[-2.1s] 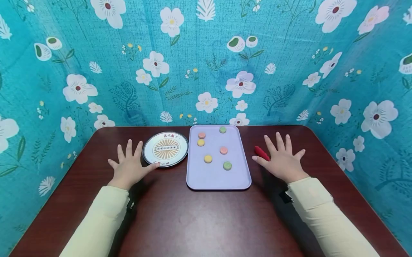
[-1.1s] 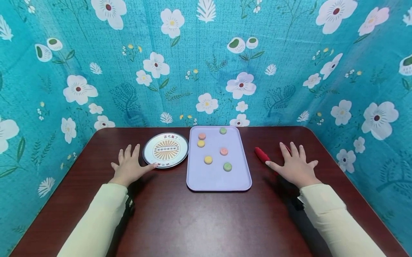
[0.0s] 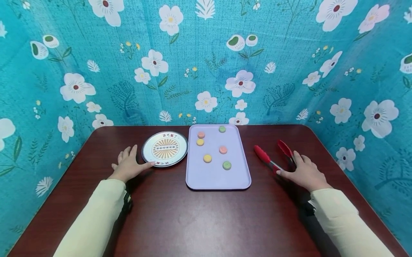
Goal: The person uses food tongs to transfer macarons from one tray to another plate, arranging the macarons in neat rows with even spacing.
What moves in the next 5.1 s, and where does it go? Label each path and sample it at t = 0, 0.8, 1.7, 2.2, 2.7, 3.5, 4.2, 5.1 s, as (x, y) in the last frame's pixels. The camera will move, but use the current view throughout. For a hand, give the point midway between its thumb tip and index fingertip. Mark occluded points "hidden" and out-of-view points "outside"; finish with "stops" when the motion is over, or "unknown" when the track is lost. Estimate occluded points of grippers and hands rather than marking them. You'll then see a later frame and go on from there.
red-tipped metal food tongs: (281, 161) (281, 161) (281, 161) (282, 163) (282, 160) (278, 160) (275, 158) (265, 158)
right hand: (292, 164) (294, 172) (294, 173) (295, 174) (296, 170) (294, 166) (290, 163) (280, 161)

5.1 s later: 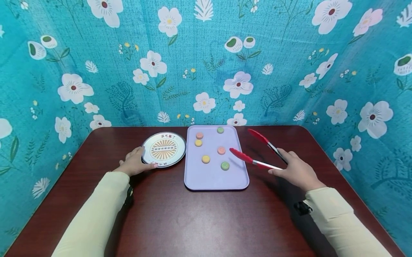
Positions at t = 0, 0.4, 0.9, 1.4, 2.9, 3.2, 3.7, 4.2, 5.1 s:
red-tipped metal food tongs: (264, 155) (261, 155) (259, 156) (257, 158) (252, 164) (252, 164) (253, 167) stops
right hand: (278, 161) (276, 161) (275, 162) (274, 163) (269, 169) stops

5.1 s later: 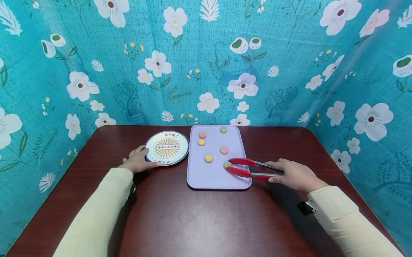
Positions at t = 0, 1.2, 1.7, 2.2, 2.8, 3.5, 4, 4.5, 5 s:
red-tipped metal food tongs: (255, 169) (249, 158) (246, 152) (241, 145) (234, 140) (224, 135) (218, 134) (212, 134) (205, 133)
green macaron: (228, 165) (222, 151) (219, 144) (215, 137) (208, 131) (199, 126) (195, 124) (190, 125) (183, 124)
right hand: (272, 173) (266, 164) (263, 157) (258, 149) (249, 143) (238, 138) (232, 137) (225, 136) (217, 136)

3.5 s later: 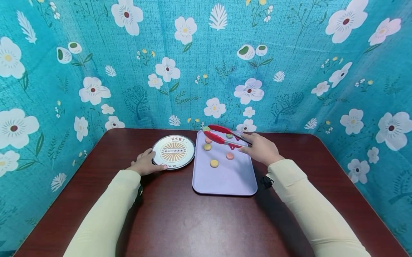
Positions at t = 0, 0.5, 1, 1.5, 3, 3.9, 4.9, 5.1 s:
red-tipped metal food tongs: (230, 138) (224, 137) (218, 137) (211, 136) (196, 140) (191, 144) stops
green macaron: (205, 129) (202, 128) (197, 128) (190, 127) (175, 132) (172, 137) stops
right hand: (244, 142) (238, 140) (231, 140) (223, 140) (208, 143) (202, 147) stops

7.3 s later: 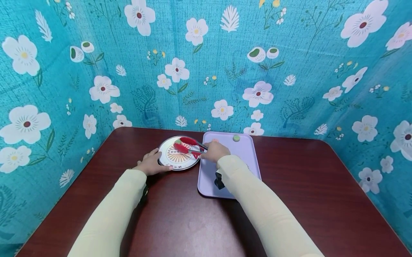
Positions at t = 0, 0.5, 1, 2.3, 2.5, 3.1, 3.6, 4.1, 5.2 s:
red-tipped metal food tongs: (195, 148) (195, 148) (196, 148) (201, 143) (202, 141) (207, 140) (213, 140) (220, 141) (231, 144)
right hand: (205, 151) (205, 151) (207, 151) (214, 147) (216, 145) (221, 144) (227, 144) (234, 145) (244, 149)

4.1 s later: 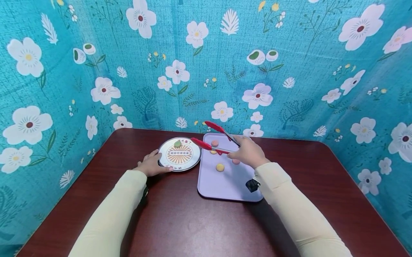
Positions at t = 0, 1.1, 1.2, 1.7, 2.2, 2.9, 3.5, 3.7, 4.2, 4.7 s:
red-tipped metal food tongs: (220, 142) (230, 145) (232, 145) (237, 146) (242, 146) (246, 147) (248, 149) stops
right hand: (234, 146) (243, 150) (245, 150) (252, 151) (256, 152) (260, 153) (262, 155) stops

